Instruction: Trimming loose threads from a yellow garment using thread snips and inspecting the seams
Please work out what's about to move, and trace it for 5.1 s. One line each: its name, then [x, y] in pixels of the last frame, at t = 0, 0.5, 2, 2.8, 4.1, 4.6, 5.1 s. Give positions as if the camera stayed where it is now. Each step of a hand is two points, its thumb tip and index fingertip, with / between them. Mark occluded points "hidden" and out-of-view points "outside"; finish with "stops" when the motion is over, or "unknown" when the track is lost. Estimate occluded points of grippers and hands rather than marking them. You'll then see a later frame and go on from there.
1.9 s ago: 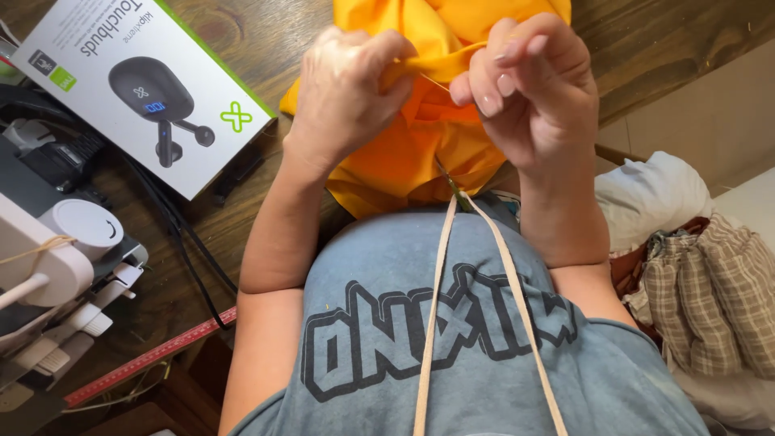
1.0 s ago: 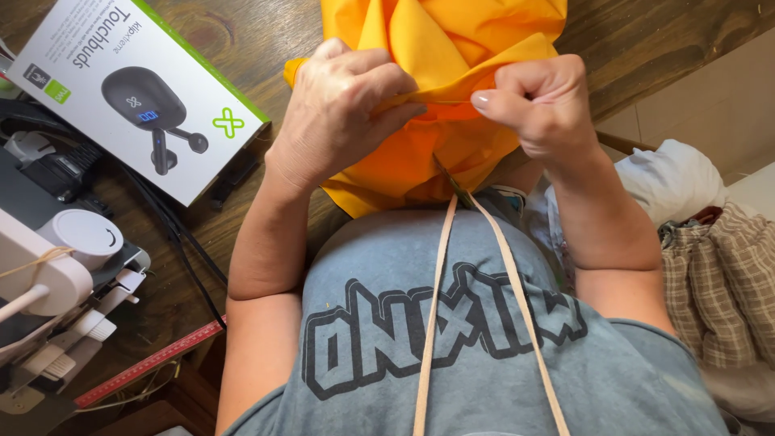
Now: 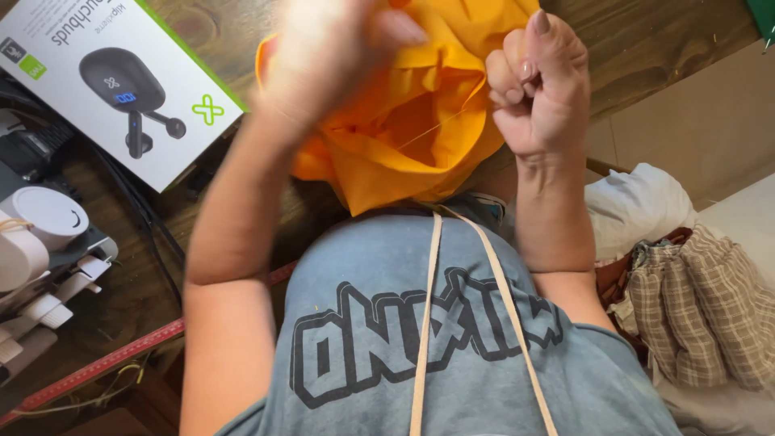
yellow garment: [406, 103] [419, 104] [420, 94] [434, 66] [401, 106] [400, 111] [406, 124]
left hand: [412, 22]/[376, 15] [438, 118]/[428, 60] [422, 137]/[364, 121] [409, 135]/[362, 146] [305, 22]/[314, 19] [333, 38]/[329, 37] [392, 40]/[358, 55]
right hand: [545, 23]/[534, 79] [558, 19]/[540, 74] [438, 126]/[469, 137] [423, 138]/[451, 151] unknown

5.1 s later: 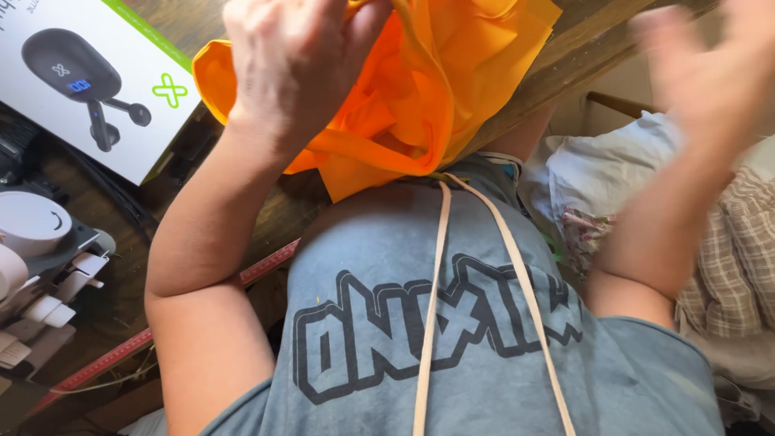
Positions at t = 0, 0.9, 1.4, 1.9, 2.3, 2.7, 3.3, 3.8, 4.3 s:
yellow garment: [406, 91] [408, 75] [412, 81] [392, 91] [412, 78] [405, 79] [406, 71] stops
green-handled thread snips: [430, 176] [430, 176] [430, 176] [430, 176] [448, 171] [469, 167] [395, 99] [388, 100] [395, 101]
left hand: outside/[341, 7] [309, 20]/[327, 13] [375, 61]/[393, 63] [363, 86]/[367, 59] [371, 76]/[365, 48] [329, 60]/[344, 43] [345, 53]/[351, 78] [350, 53]/[356, 75] [357, 52]/[371, 71]
right hand: [645, 7]/outside [574, 47]/[548, 39] unknown

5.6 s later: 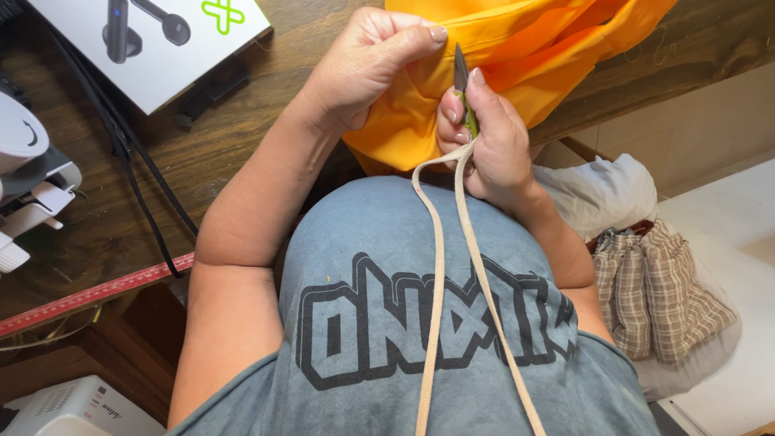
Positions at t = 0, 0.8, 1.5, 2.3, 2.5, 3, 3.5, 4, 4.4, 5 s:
yellow garment: [472, 58] [497, 61] [486, 58] [493, 62] [470, 67] [462, 67] stops
green-handled thread snips: [464, 90] [479, 88] [474, 87] [482, 86] [492, 86] [486, 85] [486, 86] [493, 83] [492, 88] [488, 83]
left hand: [443, 33]/[421, 67] [462, 21]/[445, 52] [461, 28]/[465, 58] [476, 33]/[484, 36] [467, 22]/[476, 35] [462, 21]/[470, 34] [459, 24]/[468, 40] [467, 37]/[426, 55] [469, 34]/[477, 43] [469, 35]/[471, 52]
right hand: [478, 73]/[454, 119] [502, 73]/[459, 115] [492, 73]/[465, 117] [503, 69]/[466, 113] [514, 70]/[474, 113] [508, 69]/[470, 114] [506, 69]/[468, 114] [509, 67]/[483, 114] [511, 72]/[473, 116] [507, 68]/[470, 112]

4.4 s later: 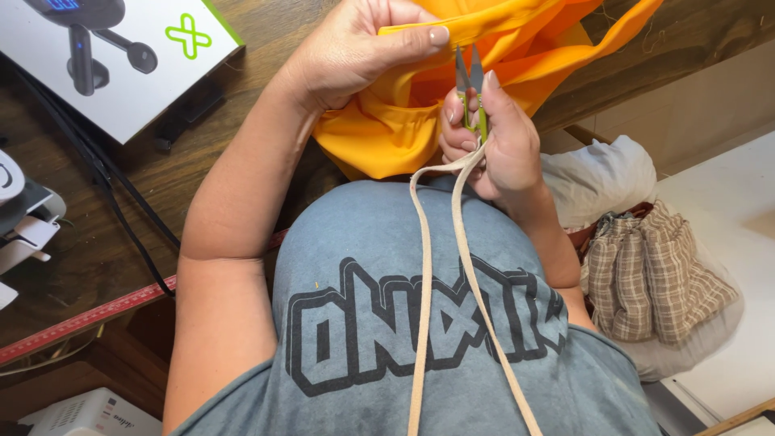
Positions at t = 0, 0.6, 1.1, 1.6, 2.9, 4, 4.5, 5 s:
green-handled thread snips: [471, 92] [466, 88] [478, 94] [473, 89] [485, 80] [494, 83] [487, 79] [484, 82]
left hand: [443, 38]/[453, 46] [444, 39]/[447, 55] [437, 35]/[456, 29] [435, 39]/[457, 31] [459, 12]/[465, 28] [466, 20]/[473, 32] [463, 14]/[469, 36] [469, 17]/[465, 41]
right hand: [490, 75]/[453, 121] [485, 72]/[450, 117] [498, 77]/[462, 121] [494, 71]/[458, 118] [508, 60]/[468, 109] [516, 68]/[473, 108] [510, 64]/[468, 104] [505, 67]/[465, 103]

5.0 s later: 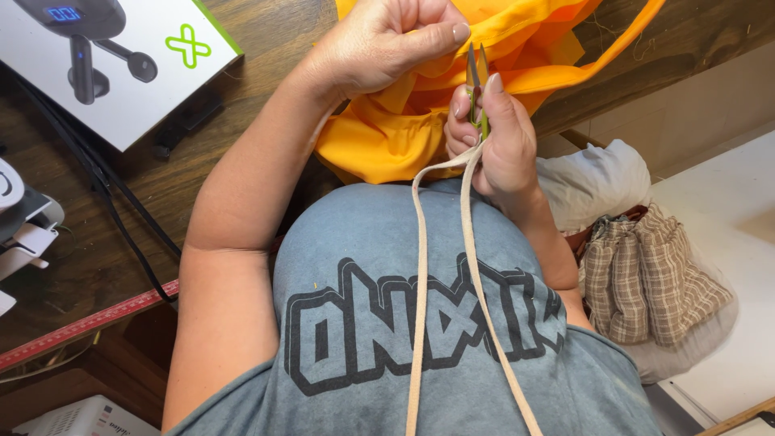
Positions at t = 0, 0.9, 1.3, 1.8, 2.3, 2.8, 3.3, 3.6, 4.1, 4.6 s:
yellow garment: [442, 79] [450, 78] [450, 78] [453, 78] [453, 75] [455, 74] [457, 73] [456, 74] [455, 76] [472, 52]
green-handled thread snips: [478, 91] [492, 90] [491, 92] [492, 93] [493, 88] [501, 81] [499, 85] [495, 86] [492, 88] [583, 85]
left hand: [462, 29]/[460, 52] [462, 37]/[475, 37] [469, 39]/[474, 41] [466, 35]/[470, 46] [468, 35]/[472, 47] [472, 35]/[482, 39] [471, 34]/[489, 35] [468, 36]/[485, 40] [477, 35]/[482, 55] [467, 45]/[467, 54]
right hand: [498, 77]/[460, 111] [517, 76]/[471, 112] [514, 79]/[471, 114] [517, 79]/[472, 115] [515, 73]/[470, 109] [517, 66]/[484, 106] [521, 69]/[479, 109] [517, 68]/[475, 108] [508, 70]/[474, 108] [598, 85]/[544, 110]

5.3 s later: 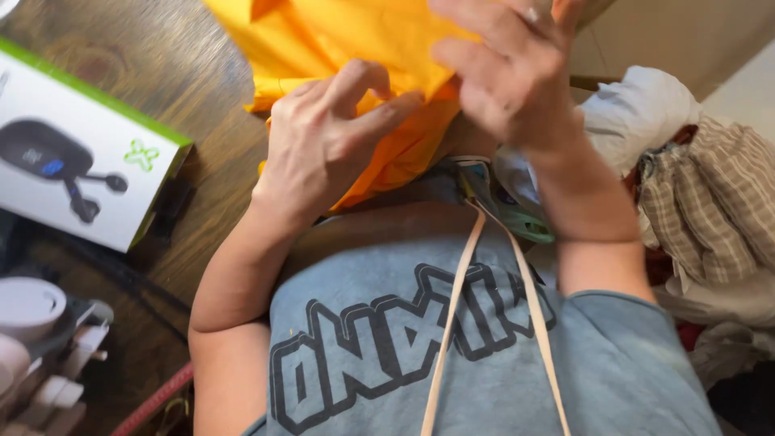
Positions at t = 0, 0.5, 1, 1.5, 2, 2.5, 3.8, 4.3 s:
yellow garment: [369, 73] [362, 93] [377, 86] [370, 100] [370, 94] [362, 91] [346, 97] [355, 96]
left hand: [379, 102]/[410, 92] [221, 49]/[232, 63] [382, 97]/[386, 87] [363, 68]/[384, 43] [386, 83]/[384, 74] [398, 89]/[386, 69] [374, 68]/[375, 44] [367, 65]/[356, 94]
right hand: [464, 57]/[442, 43] [468, 74]/[464, 66] [452, 82]/[441, 96] [415, 36]/[432, 52] [432, 70]/[433, 64] [422, 71]/[421, 76] [397, 52]/[399, 52] [382, 59]/[386, 55]

